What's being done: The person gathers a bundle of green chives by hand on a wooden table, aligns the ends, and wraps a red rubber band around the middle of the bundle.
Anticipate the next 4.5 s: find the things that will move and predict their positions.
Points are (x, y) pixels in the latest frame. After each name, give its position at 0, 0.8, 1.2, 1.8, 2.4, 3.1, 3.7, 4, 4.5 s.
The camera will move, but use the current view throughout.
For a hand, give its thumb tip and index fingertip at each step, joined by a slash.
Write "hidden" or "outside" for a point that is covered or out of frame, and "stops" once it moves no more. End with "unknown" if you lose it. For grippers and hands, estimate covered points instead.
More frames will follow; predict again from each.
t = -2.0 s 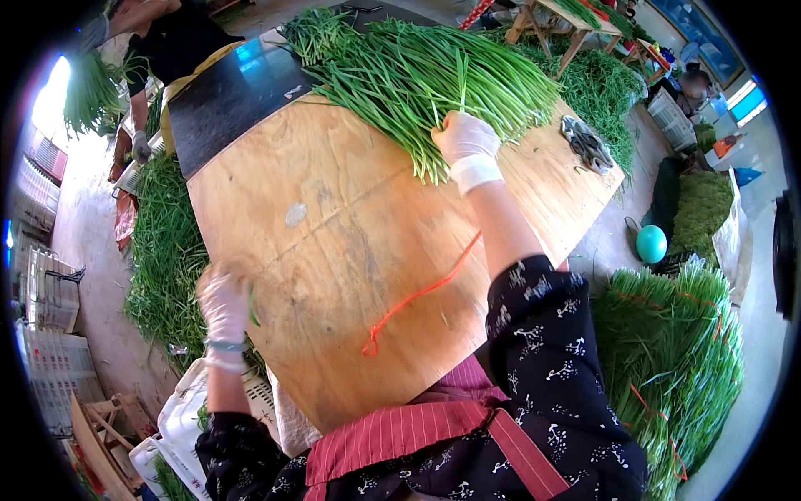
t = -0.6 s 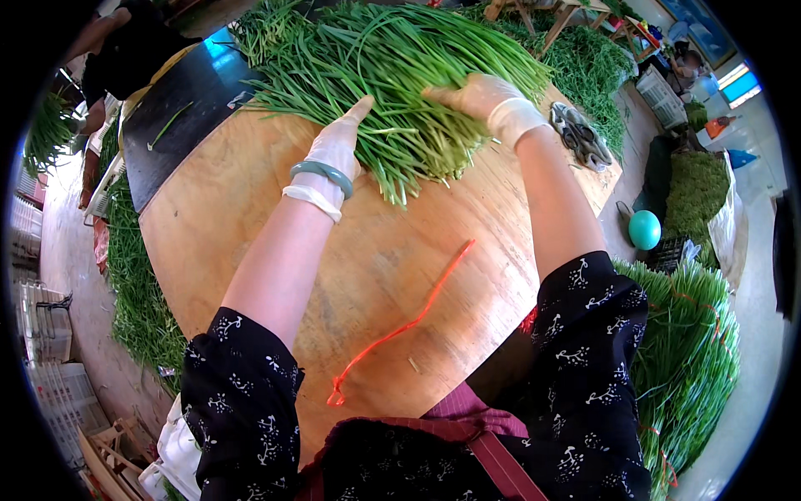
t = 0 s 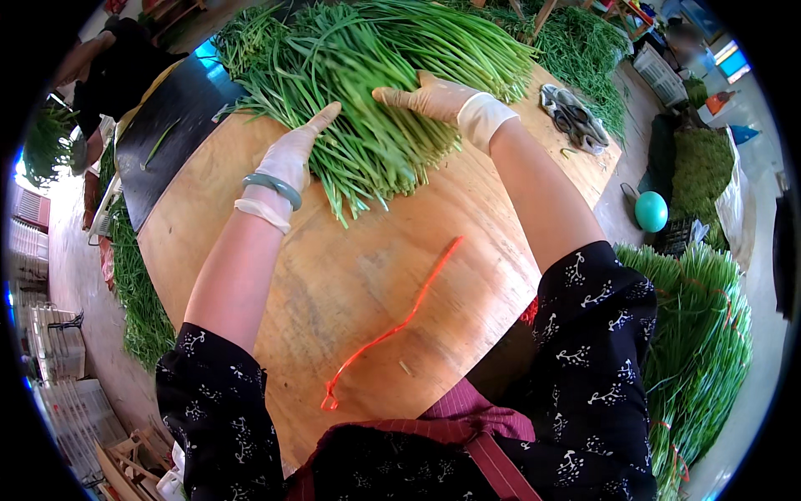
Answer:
large bunch of green chives: (340, 115) (263, 156) (240, 222) (231, 245) (246, 240) (232, 247) (224, 246) (226, 258) (231, 242)
left hand: (332, 107)/(325, 129) (261, 190)/(266, 184) (247, 272)/(240, 250) (208, 280)/(213, 266) (210, 296)/(201, 284) (209, 299)/(212, 280) (217, 315)/(211, 292) (231, 329)/(225, 293) (243, 261)/(204, 263)
right hand: (365, 97)/(411, 83) (287, 212)/(313, 152) (288, 237)/(308, 181) (260, 260)/(266, 224) (338, 55)/(355, 51) (221, 287)/(196, 237) (259, 373)/(255, 370) (243, 247)/(275, 194) (227, 240)/(250, 195)

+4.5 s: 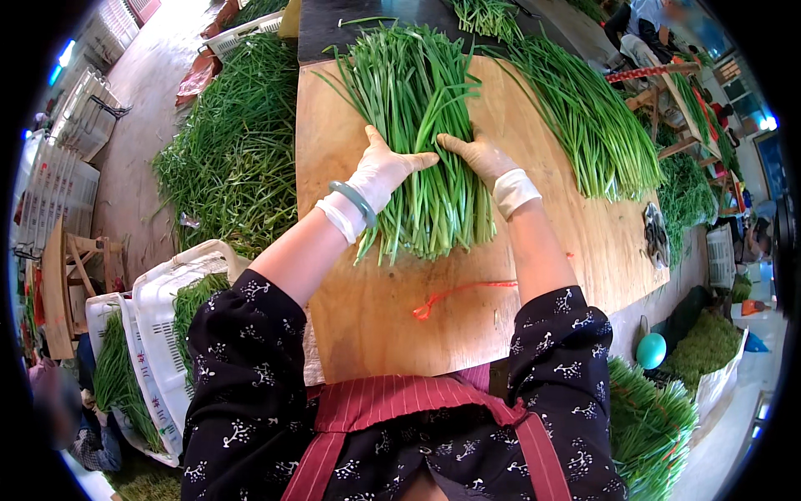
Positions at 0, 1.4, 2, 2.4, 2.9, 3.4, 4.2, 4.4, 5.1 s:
large bunch of green chives: (419, 138) (407, 165) (407, 162) (427, 95) (437, 62) (418, 96) (401, 136) (406, 140) (403, 134)
left hand: (431, 157)/(368, 133) (379, 152)/(402, 162) (398, 163)/(412, 169) (440, 130)/(426, 81) (436, 153)/(428, 101) (412, 87)/(407, 89) (398, 149)/(327, 133) (403, 149)/(330, 130) (408, 154)/(340, 121)
right hand: (439, 134)/(455, 121) (433, 161)/(414, 178) (409, 174)/(391, 192) (425, 155)/(437, 73) (422, 144)/(443, 85) (416, 102)/(405, 104) (446, 178)/(462, 180) (486, 83)/(498, 88) (441, 162)/(455, 145)

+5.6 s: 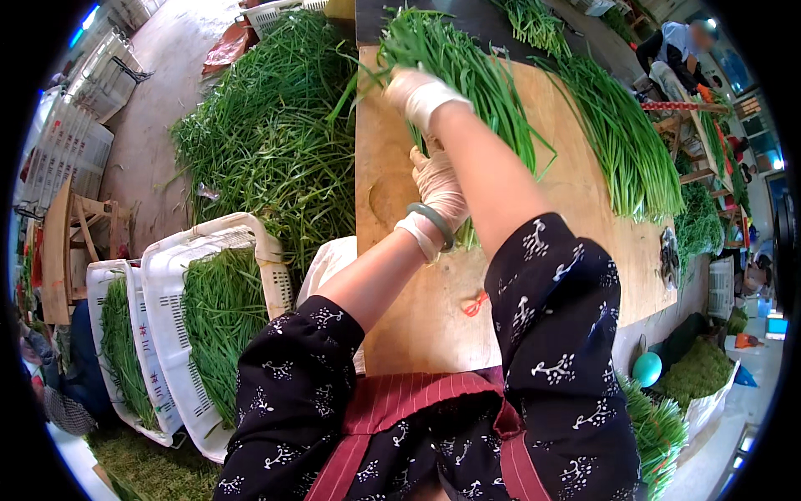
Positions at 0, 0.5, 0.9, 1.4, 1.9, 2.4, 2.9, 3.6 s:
large bunch of green chives: (473, 100) (458, 123) (464, 124) (458, 128) (462, 137) (465, 141) (461, 140) (441, 131)
red tying string: (476, 303) (476, 303) (476, 303) (476, 303) (476, 303) (476, 303) (523, 282) (581, 266)
left hand: (481, 149)/(423, 123) (405, 122)/(417, 112) (417, 111)/(415, 113) (407, 161)/(422, 127) (408, 160)/(434, 119) (438, 139)/(424, 124) (392, 158)/(410, 136) (424, 101)/(420, 111)
right hand: (404, 89)/(400, 88) (429, 171)/(420, 146) (415, 195)/(408, 184) (598, 15)/(586, 17) (492, 271)/(494, 259) (403, 273)/(394, 254) (430, 292)/(446, 292) (466, 125)/(483, 134)

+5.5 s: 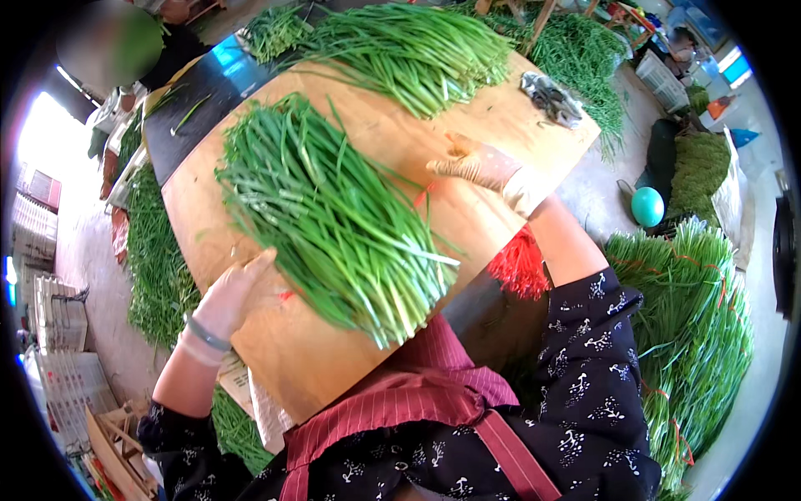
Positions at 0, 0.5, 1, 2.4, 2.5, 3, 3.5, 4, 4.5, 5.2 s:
small handful of green chives: hidden hidden hidden hidden hidden (416, 37) (408, 31) (411, 26) (335, 72) (175, 253)
left hand: (265, 265)/(276, 253) (224, 238)/(237, 234) (327, 74)/(347, 89) (378, 74)/(386, 88) (371, 75)/(381, 87) (378, 76)/(367, 68) (432, 91)/(448, 59) (448, 108)/(459, 73) (473, 77)/(451, 24) (124, 237)/(147, 193)
right hand: (428, 170)/(450, 135) (455, 78)/(483, 46) (455, 60)/(463, 59) (445, 60)/(463, 46) (450, 64)/(466, 59) (457, 70)/(465, 61) (442, 56)/(452, 50) (448, 54)/(451, 51) outside (257, 322)/(230, 238)

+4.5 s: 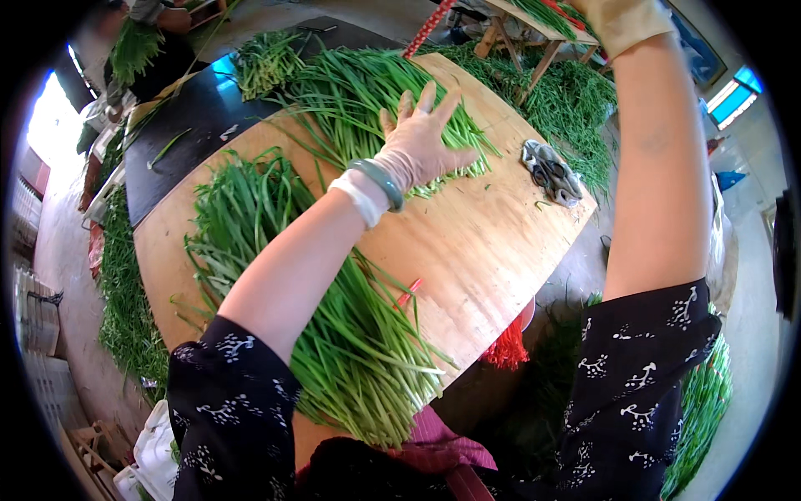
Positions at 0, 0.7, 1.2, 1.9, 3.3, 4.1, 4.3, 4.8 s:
large bunch of green chives: (332, 307) (332, 307) (332, 307) (332, 307) (295, 308) (291, 313) (280, 322) (292, 312)
small handful of green chives: (317, 147) (146, 358) (130, 378) (215, 413) hidden hidden hidden hidden
left hand: (474, 160)/(456, 91) (92, 331)/(111, 280) (177, 421)/(135, 387) (205, 404)/(215, 393) (276, 318)/(292, 309) (298, 371)/(318, 366) (280, 370)/(302, 375) (286, 367)/(315, 363)
right hand: outside (238, 432)/(203, 355) (201, 430)/(164, 342) (265, 446)/(246, 404) (320, 397)/(308, 382) (317, 383)/(307, 373) (325, 405)/(312, 394) (355, 445)/(357, 445)

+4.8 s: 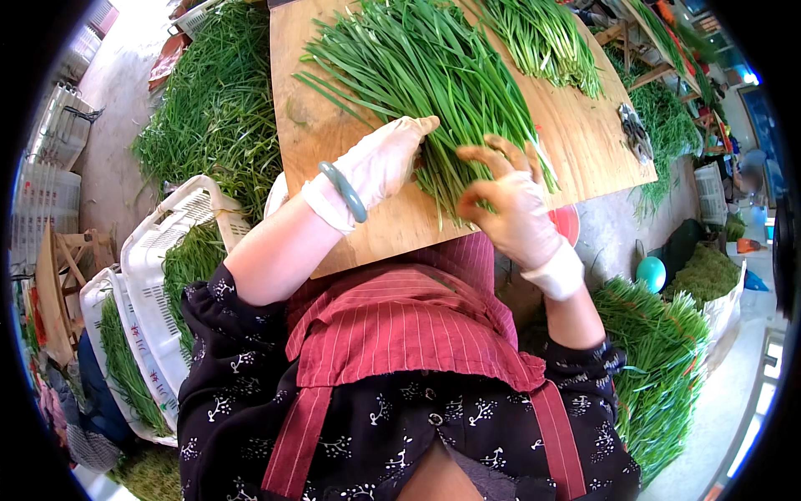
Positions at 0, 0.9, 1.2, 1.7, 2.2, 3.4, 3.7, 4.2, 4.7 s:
large bunch of green chives: (438, 95) (442, 79) (437, 84) (434, 82) (435, 100) stops
red tying string: (377, 142) (377, 142) (389, 137) (410, 131) (432, 125) (414, 117) (405, 117) (395, 117) (396, 117)
left hand: (434, 114)/(455, 129) (471, 159)/(465, 135) (455, 182)/(448, 140) (461, 167)/(446, 141) (432, 140)/(423, 121) (420, 124)/(418, 118) (410, 123)/(411, 120) stops
right hand: (466, 209)/(469, 209) (377, 137)/(362, 134) (393, 140)/(391, 142) (407, 154)/(403, 155) (436, 125)/(433, 121) (538, 151)/(533, 155) (522, 158)/(513, 145) (527, 142)/(534, 142) (513, 140)/(510, 134)

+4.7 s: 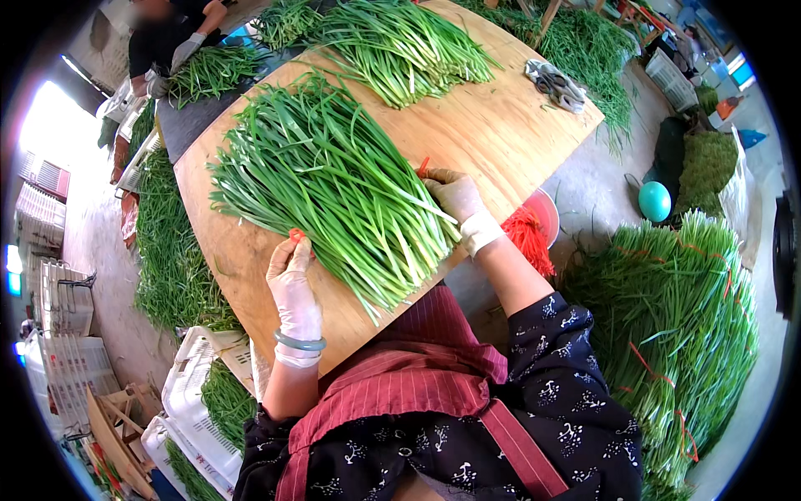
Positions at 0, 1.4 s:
large bunch of green chives: (333, 188) (296, 230)
red tying string: (297, 234) (234, 263)
left hand: (301, 243)/(299, 239) (239, 263)/(245, 262)
right hand: (422, 181)/(419, 176) (330, 301)/(278, 299)

